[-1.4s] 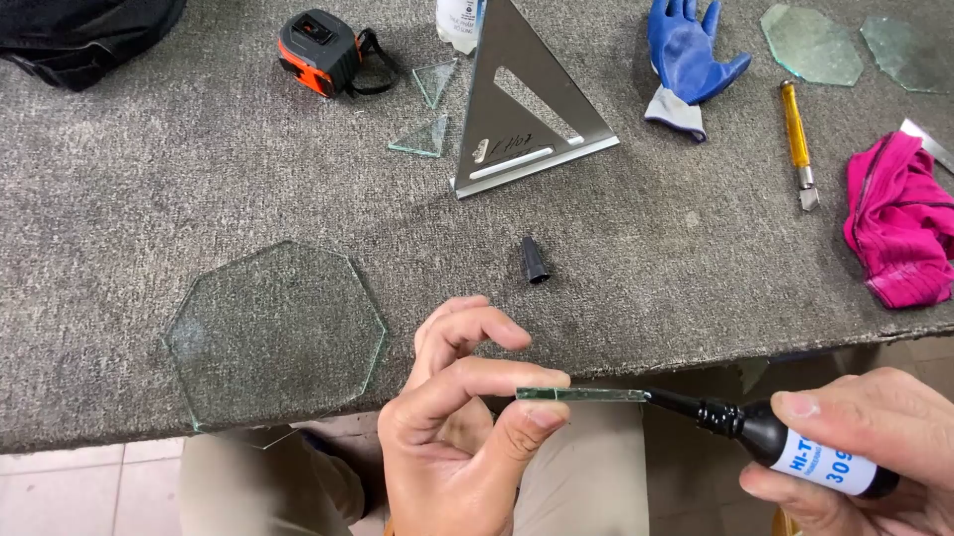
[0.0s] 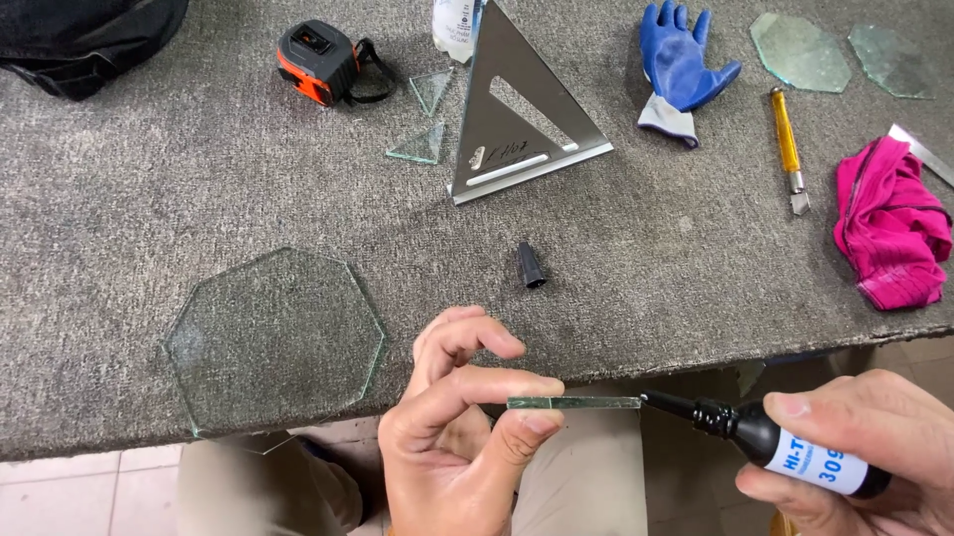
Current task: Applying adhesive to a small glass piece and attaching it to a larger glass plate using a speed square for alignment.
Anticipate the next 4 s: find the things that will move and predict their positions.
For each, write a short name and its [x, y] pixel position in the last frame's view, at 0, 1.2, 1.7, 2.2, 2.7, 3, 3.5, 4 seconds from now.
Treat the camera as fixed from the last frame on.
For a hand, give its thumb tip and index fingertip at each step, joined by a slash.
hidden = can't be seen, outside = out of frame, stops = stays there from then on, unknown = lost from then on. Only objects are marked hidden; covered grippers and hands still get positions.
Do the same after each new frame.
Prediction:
small triangular glass piece: [574, 402] [603, 418] [637, 509] [644, 508] [649, 506] [652, 505] [607, 454] [635, 480]
black adhesive bottle with white label: [799, 454] [902, 407] [745, 425] [704, 434] [723, 433] [728, 435] [819, 487] [771, 503]
left hand: [554, 406]/[547, 391] [582, 418]/[571, 410] [617, 500]/[609, 483] [621, 501]/[615, 484] [631, 504]/[619, 488] [633, 505]/[626, 488] [590, 453]/[583, 456] [608, 477]/[617, 482]
right hand: [746, 470]/[775, 397] [868, 462]/[921, 370] [784, 461]/[749, 380] [737, 466]/[713, 401] [755, 475]/[740, 400] [748, 485]/[763, 411] [843, 532]/[836, 460] outside/[816, 487]

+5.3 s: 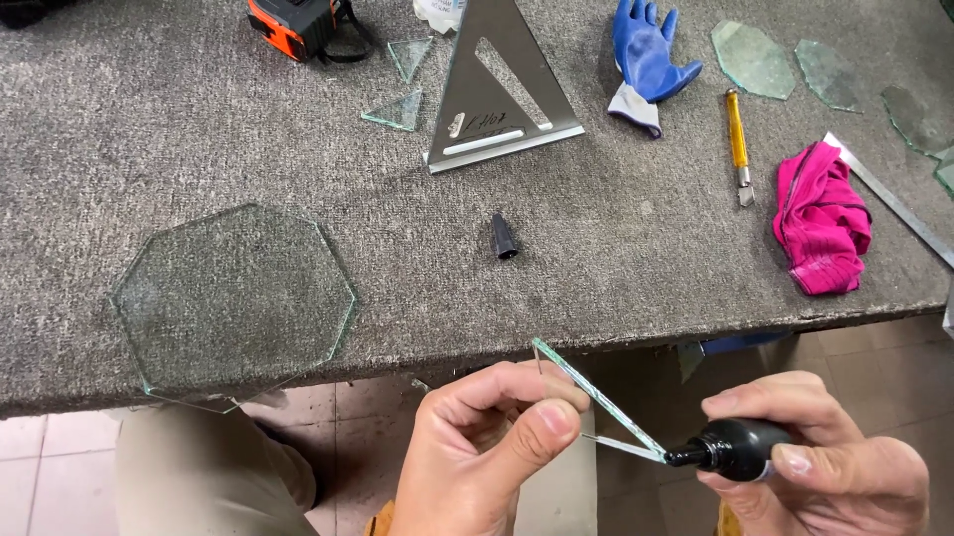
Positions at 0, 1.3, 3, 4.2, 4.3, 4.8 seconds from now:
small triangular glass piece: [590, 408] [605, 433] [614, 433] [616, 436] [614, 435] [601, 433]
black adhesive bottle with white label: [738, 450] [834, 470] [871, 473] [880, 484] [871, 481] [858, 491]
left hand: [569, 410]/[579, 408] [583, 430]/[564, 427] [592, 430]/[574, 428] [596, 436]/[579, 434] [595, 434]/[575, 434] [582, 433]/[565, 431]
right hand: [713, 472]/[787, 457] [858, 513]/[831, 426] [862, 510]/[866, 419] [868, 533]/[870, 433] outside/[864, 435] outside/[856, 438]

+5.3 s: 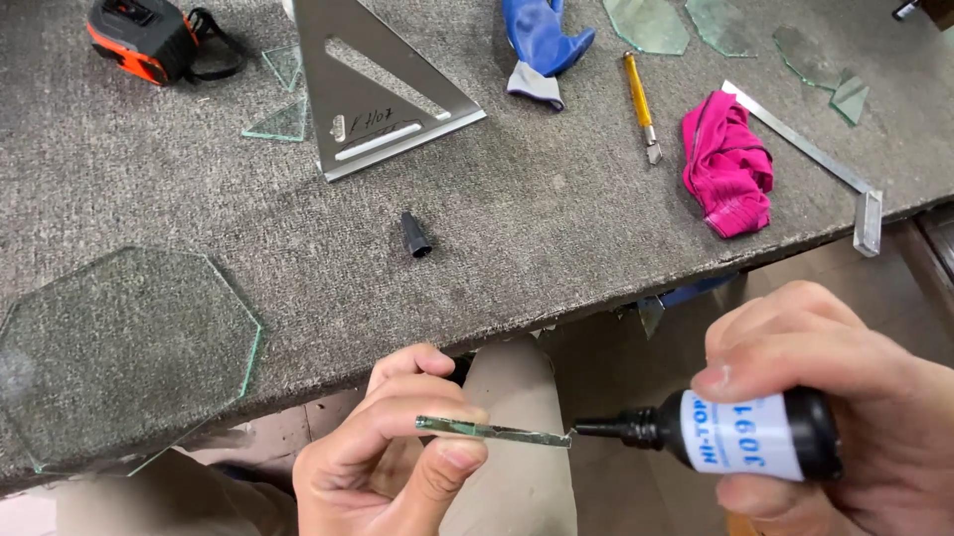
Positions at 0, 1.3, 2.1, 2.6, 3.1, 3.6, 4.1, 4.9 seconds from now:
small triangular glass piece: [492, 432] [317, 367] [109, 465] [93, 475] [323, 419] [358, 342] [313, 258] [185, 276]
black adhesive bottle with white label: [730, 432] [547, 212] stops
black pointed bottle cap: [414, 235] [414, 235] [494, 238] [558, 173] [501, 179] hidden hidden hidden
left hand: [477, 439]/[472, 432] [299, 389]/[302, 380] [85, 495]/[93, 470] [68, 503]/[73, 479] [287, 444]/[268, 431] [228, 445]/[227, 370] [153, 369]/[13, 273] [266, 344]/[152, 244]
right hand: [739, 483]/[720, 379] [532, 240]/[592, 134] [488, 246]/[484, 220] [568, 192]/[574, 161] [370, 444]/[357, 392] [366, 369]/[352, 365] [317, 241]/[316, 210] [202, 255]/[190, 217]

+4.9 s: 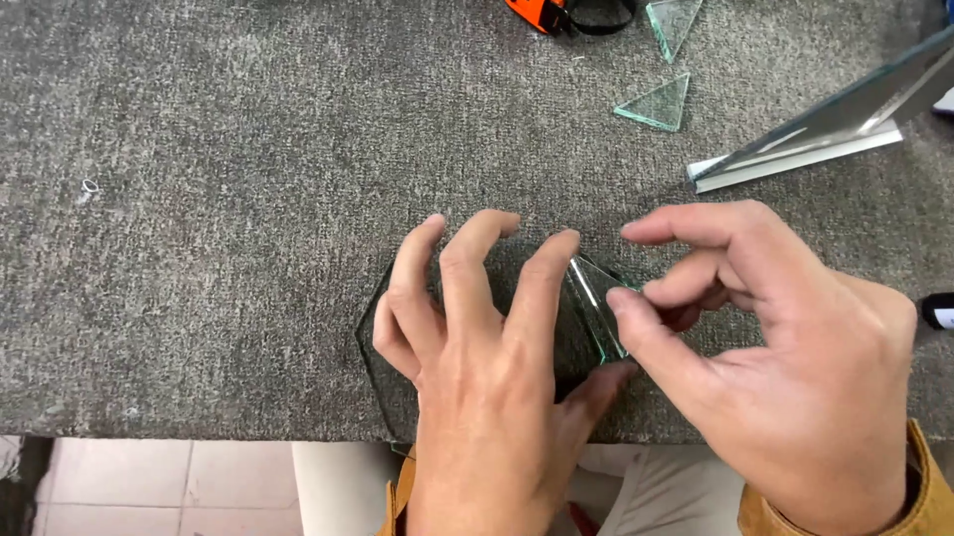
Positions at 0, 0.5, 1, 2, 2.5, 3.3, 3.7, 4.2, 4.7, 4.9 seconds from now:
small triangular glass piece: [602, 302] [593, 300] [595, 292] [618, 309] [605, 314] [620, 328] [628, 339] stops
left hand: [614, 381]/[569, 251] [608, 351]/[563, 257] [601, 368]/[576, 261] [594, 381]/[568, 263] [588, 376]/[563, 271] [608, 379]/[553, 252] [616, 366]/[555, 255] [609, 360]/[553, 258] [601, 357]/[555, 260] [602, 364]/[556, 260]
right hand: [622, 280]/[641, 236] [615, 280]/[627, 244] [611, 301]/[618, 255] [670, 312]/[621, 270] [637, 332]/[612, 304] [639, 320]/[627, 322] [628, 323]/[618, 326] [624, 319]/[614, 325] stops

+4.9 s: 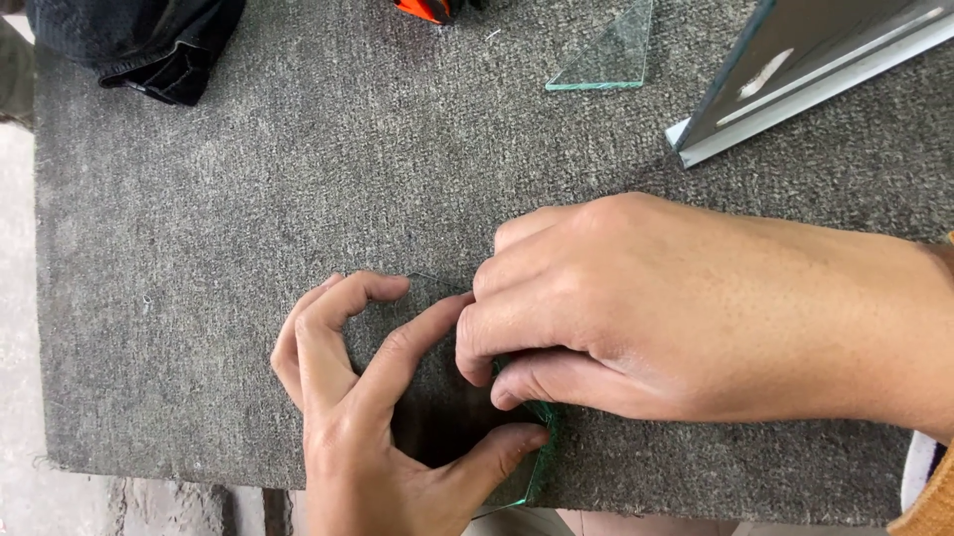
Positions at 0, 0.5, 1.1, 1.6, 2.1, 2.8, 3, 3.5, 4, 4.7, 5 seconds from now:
small triangular glass piece: [540, 411] [536, 406] [499, 374] [510, 359] [515, 351] [516, 351] [518, 351] [520, 357] stops
left hand: [552, 423]/[465, 313] [542, 415]/[472, 315] [525, 397]/[473, 317] [541, 391]/[480, 307] [543, 382]/[484, 293] [541, 384]/[483, 297] [542, 388]/[484, 297] [540, 393]/[490, 304] [539, 402]/[484, 309] stops
right hand: [492, 403]/[510, 398] [491, 400]/[498, 390] [491, 402]/[468, 371] [522, 284]/[526, 274] [522, 312]/[519, 299] [520, 310]/[526, 304] [524, 310]/[525, 304] [523, 315]/[519, 296] [502, 335]/[494, 307] [547, 362]/[547, 306] [551, 378]/[567, 322]

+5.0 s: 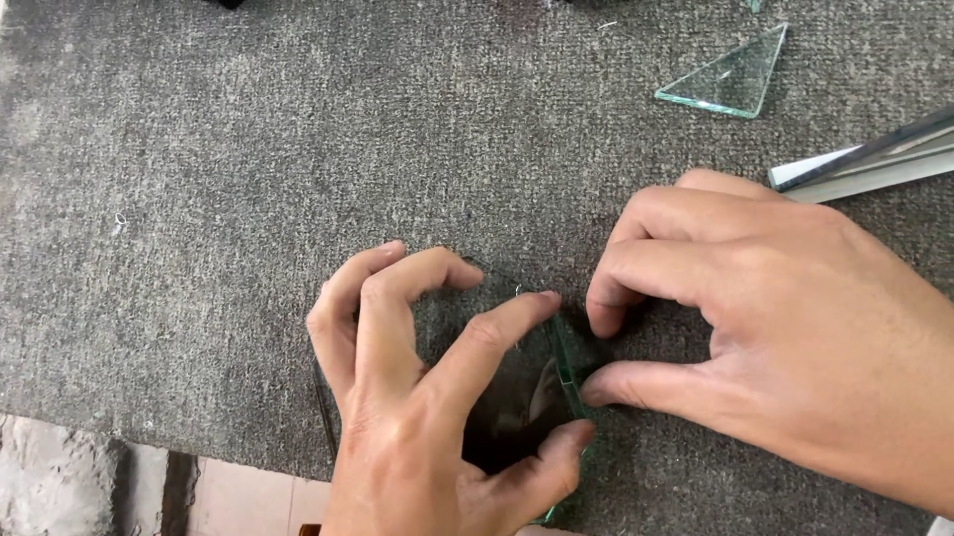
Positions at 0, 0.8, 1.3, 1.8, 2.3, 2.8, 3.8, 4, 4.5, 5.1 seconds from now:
small triangular glass piece: [568, 372] [569, 373] [572, 362] [577, 357] [574, 360] [581, 356] [589, 359] [578, 358] stops
left hand: [581, 416]/[552, 312] [589, 412]/[556, 312] [589, 400]/[558, 302] [607, 403]/[556, 295] [604, 402]/[554, 294] [613, 404]/[552, 296] [624, 399]/[557, 289] [627, 396]/[554, 287] [629, 388]/[558, 284] [627, 388]/[547, 279]
right hand: [583, 393]/[614, 339] [586, 391]/[616, 336] [584, 328]/[609, 320] [566, 293]/[601, 295] [563, 292]/[604, 294] [587, 331]/[626, 330] [592, 361]/[629, 360] [600, 318]/[577, 316] [589, 320]/[575, 343] [586, 297]/[555, 291]

